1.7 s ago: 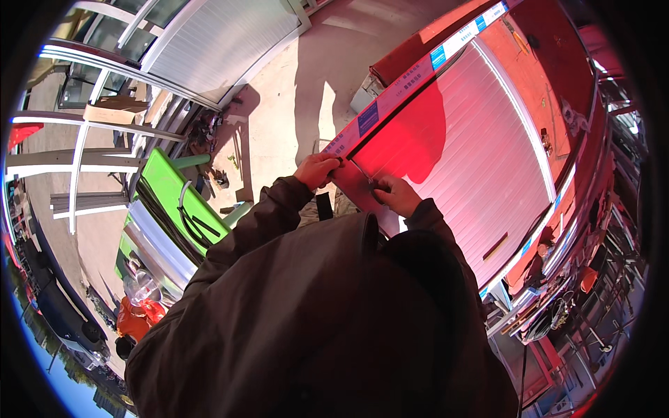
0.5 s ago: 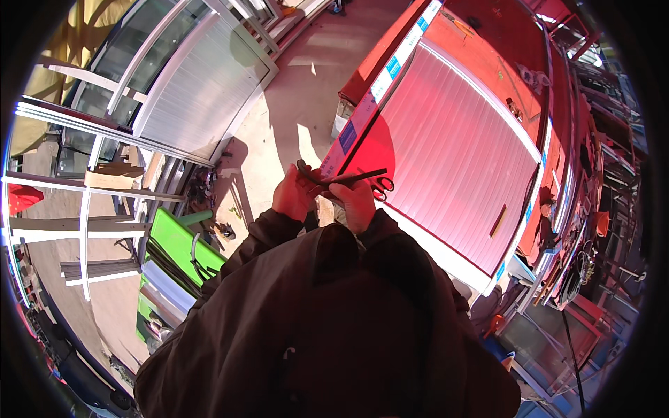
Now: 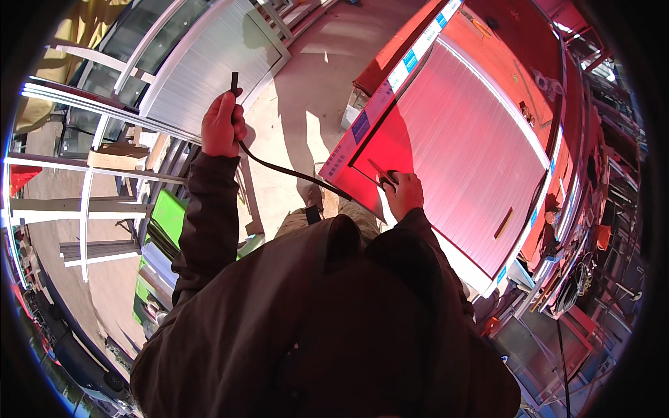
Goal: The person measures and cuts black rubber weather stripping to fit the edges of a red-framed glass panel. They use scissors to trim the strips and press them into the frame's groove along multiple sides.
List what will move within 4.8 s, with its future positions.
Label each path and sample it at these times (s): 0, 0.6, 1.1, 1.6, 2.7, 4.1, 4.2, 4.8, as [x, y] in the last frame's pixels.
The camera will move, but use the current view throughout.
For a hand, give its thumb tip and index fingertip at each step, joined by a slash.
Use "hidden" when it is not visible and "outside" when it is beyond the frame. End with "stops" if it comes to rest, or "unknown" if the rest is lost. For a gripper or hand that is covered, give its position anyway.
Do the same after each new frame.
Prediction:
black-handled scissors: [385, 177] [355, 170] [340, 162] [350, 168] [410, 150] stops
long black rubber strip: [287, 171] [318, 121] [308, 135] [288, 138] [487, 150] [489, 102] [487, 99] [480, 82]
left hand: [227, 95]/[240, 91] [312, 130]/[318, 127] [300, 142]/[307, 138] [284, 146]/[294, 140] [447, 148]/[445, 144] [425, 58]/[418, 38] stops
right hand: [388, 186]/[395, 175] [356, 177]/[352, 168] [334, 182]/[336, 172] [343, 177]/[349, 173] [488, 157]/[486, 149] [446, 74]/[447, 69] [446, 69]/[448, 64] [436, 47]/[442, 48]

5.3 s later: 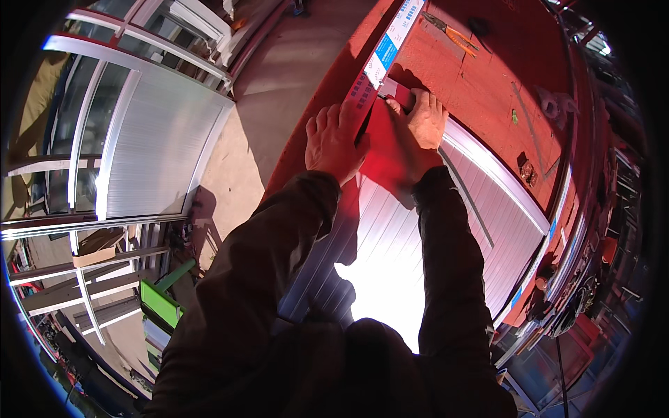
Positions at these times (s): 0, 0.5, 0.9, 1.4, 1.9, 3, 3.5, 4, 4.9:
long black rubber strip: [457, 178] [435, 156] [431, 143] [428, 142] [425, 136] [422, 115] stops
left hand: [363, 136]/[348, 101] [352, 128]/[338, 94] [339, 121]/[327, 88] [334, 119]/[324, 84] [339, 120]/[321, 87] [515, 262]/[520, 262] [518, 266]/[521, 265] [511, 274]/[523, 264] [256, 284]/[244, 273]
right hand: [389, 102]/[412, 91] [486, 238]/[491, 234] [509, 203]/[512, 198] [508, 195]/[520, 183] [499, 205]/[512, 193] [502, 285]/[508, 282] [509, 281]/[514, 282] [506, 285]/[517, 285] [506, 279]/[519, 274]

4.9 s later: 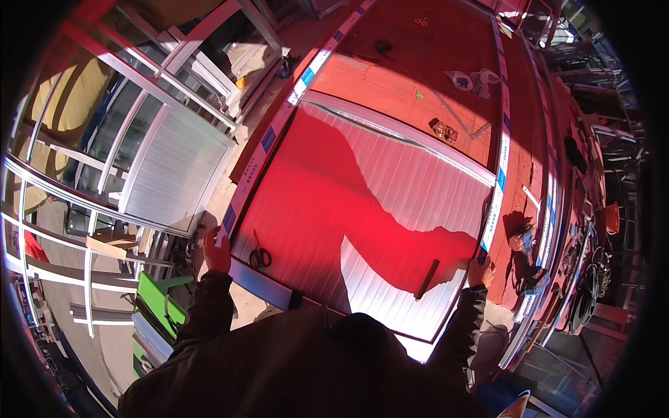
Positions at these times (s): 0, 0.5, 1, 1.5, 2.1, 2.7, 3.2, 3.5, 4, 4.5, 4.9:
short black rubber strip: hidden [186, 332] [186, 332] [183, 324] [178, 318] [376, 240] [431, 197] [439, 196] [458, 189] [448, 176] [447, 176]
left hand: [226, 238]/[219, 228] [211, 328]/[210, 329] [204, 354]/[203, 356] [205, 332]/[203, 335] [183, 313]/[184, 315] [329, 238]/[325, 231] [383, 194]/[384, 187] [443, 198]/[443, 193] [462, 191]/[461, 190] [482, 187]/[482, 186] [486, 188]/[483, 183]
right hand: [477, 259]/[493, 253] [292, 275]/[308, 255] [309, 262]/[323, 239] [313, 272]/[321, 247] [267, 288]/[276, 268] [398, 240]/[392, 236] [448, 206]/[443, 204] [446, 205]/[448, 206] [458, 203]/[463, 200] [489, 214]/[498, 212] [488, 215]/[499, 212]

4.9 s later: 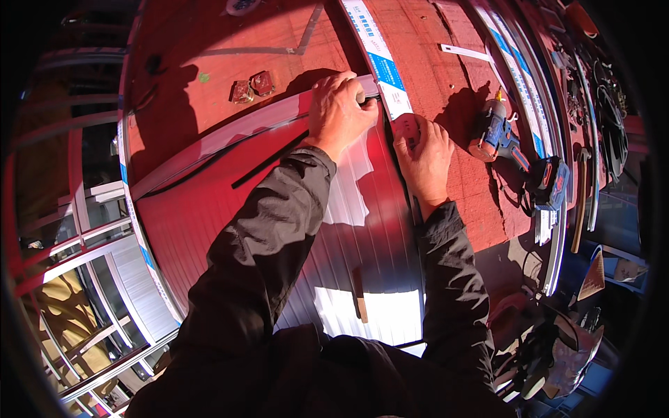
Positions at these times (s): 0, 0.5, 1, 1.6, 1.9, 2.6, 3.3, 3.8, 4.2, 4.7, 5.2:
black-handled scissors: hidden hidden hidden [222, 342] [230, 342] [292, 302] [297, 215] [276, 204] [274, 201] [318, 190] [462, 158]
short black rubber strip: [284, 150] [283, 148] [285, 141] [285, 141] [285, 141] [296, 135] [297, 135] [297, 138] [298, 138] [303, 130] [303, 130]
small black rubber offcut: hidden hidden hidden hidden hidden hidden hidden hidden hidden [248, 145] [178, 96]
left hand: [369, 100]/[357, 98] [371, 98]/[355, 96] [222, 191]/[208, 176] [218, 326]/[209, 324] [232, 321]/[230, 312] [268, 160]/[262, 152] [270, 160]/[261, 158] [270, 164]/[257, 157] [269, 163]/[256, 155] [245, 148]/[235, 141] [249, 138]/[239, 115]
right hand: [400, 137]/[417, 117] [399, 136]/[418, 118] [414, 130]/[431, 109] [280, 335]/[283, 326] [258, 333]/[261, 329] [308, 309]/[296, 295] [291, 206]/[310, 223] [273, 198]/[299, 212] [274, 194]/[296, 209] [320, 189]/[329, 191] [457, 164]/[468, 168]

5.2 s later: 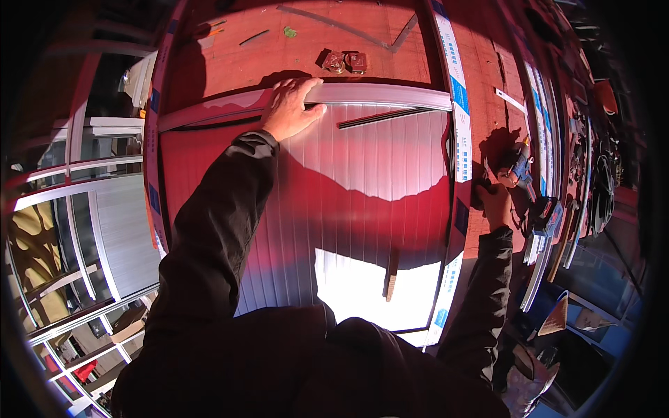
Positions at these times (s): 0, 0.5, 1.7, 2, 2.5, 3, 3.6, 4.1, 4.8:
long black rubber strip: [230, 123] [230, 123] [230, 123] [230, 123] [230, 123] [230, 123] [251, 119] [270, 106] [270, 108]
short black rubber strip: [385, 116] [382, 113] [383, 106] [394, 105] [401, 105] [399, 104] [378, 105] stops
left hand: [322, 105]/[317, 80] [327, 105]/[318, 80] [348, 109]/[341, 86] [377, 109]/[371, 105] [375, 106]/[366, 99] [370, 105]/[365, 98] [229, 127]/[223, 118] [244, 109]/[238, 99] [193, 125]/[189, 108]
right hand: [480, 183]/[487, 189] [353, 123]/[360, 116] [399, 117]/[402, 112] [399, 113]/[405, 109] [419, 115]/[422, 111] [428, 109]/[434, 95] [319, 118]/[319, 101] [277, 108]/[278, 91] [317, 104]/[316, 78]

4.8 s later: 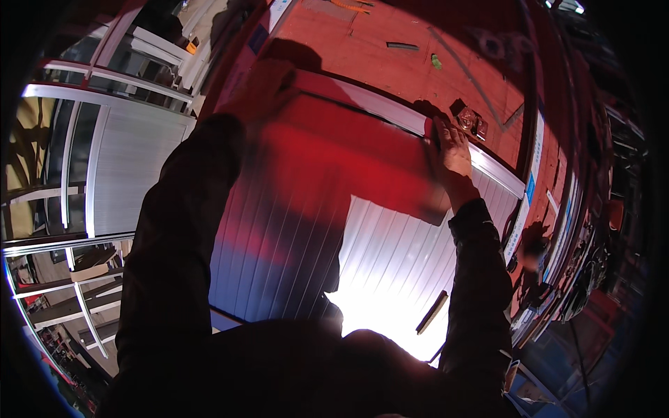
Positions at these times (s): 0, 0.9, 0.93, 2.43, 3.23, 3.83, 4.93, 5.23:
long black rubber strip: [350, 108] [348, 105] [337, 102] [311, 92] [311, 92] [311, 92] hidden hidden
left hand: [289, 90]/[294, 70] [364, 110]/[358, 80] [366, 111]/[360, 80] [497, 217]/[503, 218] [504, 222]/[508, 216] [199, 260]/[190, 255] [204, 353]/[202, 353] [195, 350]/[199, 347]
right hand: [427, 141]/[437, 117] [441, 148]/[459, 129] [438, 146]/[457, 127] [499, 235]/[509, 231] [499, 239]/[516, 227] [505, 224]/[513, 209] [266, 298]/[268, 274] [219, 339]/[207, 322]

